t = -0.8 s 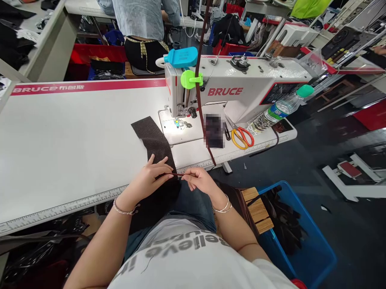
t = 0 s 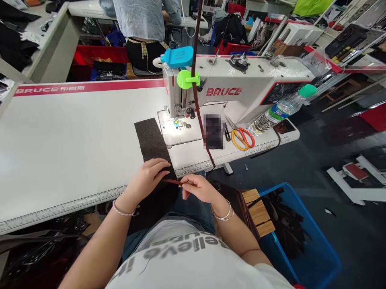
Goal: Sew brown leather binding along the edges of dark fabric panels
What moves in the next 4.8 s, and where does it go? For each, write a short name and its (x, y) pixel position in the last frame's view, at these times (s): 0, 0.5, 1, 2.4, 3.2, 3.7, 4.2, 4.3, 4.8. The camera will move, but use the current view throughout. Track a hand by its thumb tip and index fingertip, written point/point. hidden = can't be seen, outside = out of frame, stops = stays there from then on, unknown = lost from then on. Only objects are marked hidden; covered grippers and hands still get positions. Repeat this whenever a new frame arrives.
dark fabric panel: (164, 161) (170, 156) (172, 154) (177, 166) (175, 163) stops
brown leather binding strip: (204, 138) (203, 135) (204, 135) (204, 136) (202, 136) (204, 135) (206, 131) (207, 130) (208, 127)
left hand: (168, 171)/(171, 166) (178, 167)/(180, 155) (179, 160)/(181, 153) (177, 150)/(178, 141) (172, 140)/(178, 134) (173, 140)/(177, 136) (172, 140)/(178, 132) (172, 140)/(178, 132) (172, 142)/(175, 138)
right hand: (181, 185)/(181, 189) (187, 158)/(185, 162) (183, 146)/(183, 148) (180, 141)/(176, 141) (178, 139)/(176, 139) (181, 135)/(177, 134) (182, 141)/(176, 139) (182, 142)/(176, 139) (183, 135)/(178, 134)

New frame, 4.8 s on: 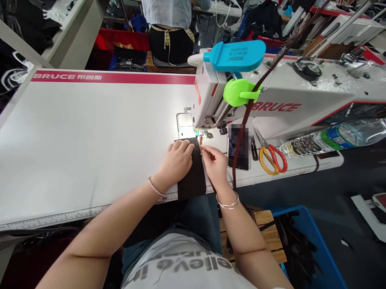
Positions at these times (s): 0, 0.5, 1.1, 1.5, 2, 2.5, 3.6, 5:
left hand: (191, 155)/(194, 150) (189, 157)/(199, 144) (193, 154)/(200, 142) (192, 154)/(200, 142) (193, 153)/(201, 143) (192, 149)/(198, 140) stops

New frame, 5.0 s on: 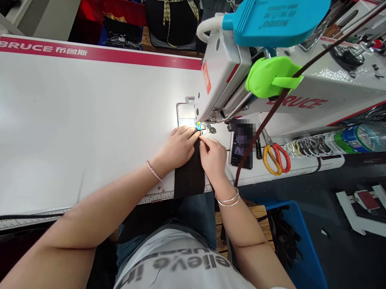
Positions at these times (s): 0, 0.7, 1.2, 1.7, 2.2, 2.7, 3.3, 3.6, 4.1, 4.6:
brown leather binding strip: (248, 149) (248, 147) (248, 147) (248, 148) (249, 147) (249, 146) (248, 146) (248, 147) (244, 147) (239, 147)
left hand: (195, 143)/(200, 134) (195, 143)/(201, 134) (194, 143)/(201, 135) (194, 143)/(201, 135) (194, 143)/(201, 135) (194, 143)/(201, 135) (194, 143)/(200, 134) (194, 142)/(200, 133) (196, 143)/(200, 136) (193, 151)/(204, 145)
right hand: (204, 142)/(197, 137) (203, 141)/(197, 137) (203, 141)/(197, 137) (202, 141)/(198, 137) (202, 141)/(197, 137) (203, 141)/(197, 137) (203, 141)/(198, 136) (202, 140)/(197, 137) (198, 146)/(197, 139) (198, 186)/(199, 171)

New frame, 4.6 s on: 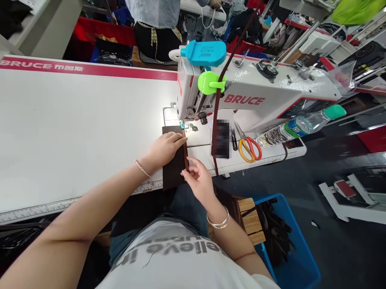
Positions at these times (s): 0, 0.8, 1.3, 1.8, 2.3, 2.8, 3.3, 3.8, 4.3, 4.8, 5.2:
dark fabric panel: (174, 171) (175, 173) (174, 171) (176, 171) (175, 171) (175, 172) (175, 170) (175, 169) (175, 171) (175, 163) (174, 158)
brown leather binding strip: (214, 138) (212, 142) (215, 141) (206, 142) (206, 142) (210, 150) (223, 155) (201, 145) (202, 145) (206, 144) (208, 143)
left hand: (178, 144)/(188, 140) (187, 169)/(188, 156) (187, 169)/(188, 156) (187, 169)/(190, 156) (187, 168)/(188, 156) (187, 168)/(187, 156) (187, 169)/(188, 156) (188, 169)/(189, 156) (188, 169)/(188, 157) (185, 174)/(187, 162) (181, 175)/(188, 162)
right hand: (183, 171)/(184, 160) (209, 153)/(204, 161) (231, 198)/(229, 205) (232, 163)/(233, 156) (229, 155)/(233, 146) (209, 159)/(204, 155) (243, 188)/(240, 189) (234, 191)/(232, 191) (208, 192)/(205, 191) (187, 187)/(187, 187) (192, 189)/(189, 193)

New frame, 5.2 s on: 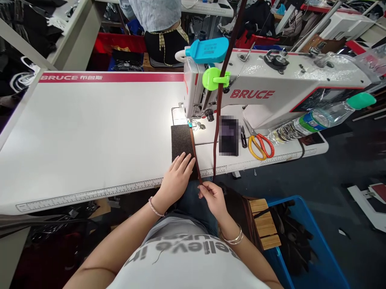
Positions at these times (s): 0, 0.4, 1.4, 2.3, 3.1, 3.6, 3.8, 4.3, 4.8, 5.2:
dark fabric panel: (183, 156) (183, 155) (183, 152) (182, 152) (182, 150) (182, 148) (182, 147) (182, 144) (181, 141) (181, 139)
right hand: (200, 185)/(198, 190) (201, 185)/(198, 190) (200, 181)/(196, 186) (197, 182)/(193, 187) (198, 180)/(193, 183) (199, 179)/(194, 183) (200, 179)/(195, 182) (201, 177)/(195, 180) stops

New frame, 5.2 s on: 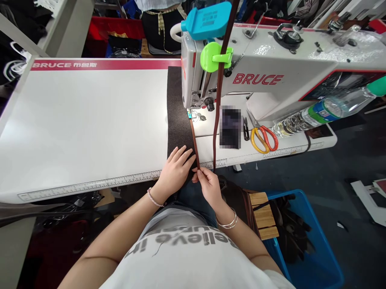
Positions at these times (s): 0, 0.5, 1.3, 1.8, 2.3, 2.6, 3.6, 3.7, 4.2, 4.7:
dark fabric panel: (180, 131) (178, 129) (178, 126) (176, 122) (176, 117) stops
right hand: (198, 169)/(191, 172) (197, 169)/(193, 172) (198, 170)/(192, 173) (198, 169)/(192, 172) (198, 168)/(193, 171) (198, 168)/(194, 172) (203, 167)/(200, 170) (203, 167)/(200, 171) (199, 169)/(196, 174) (198, 169)/(196, 174)

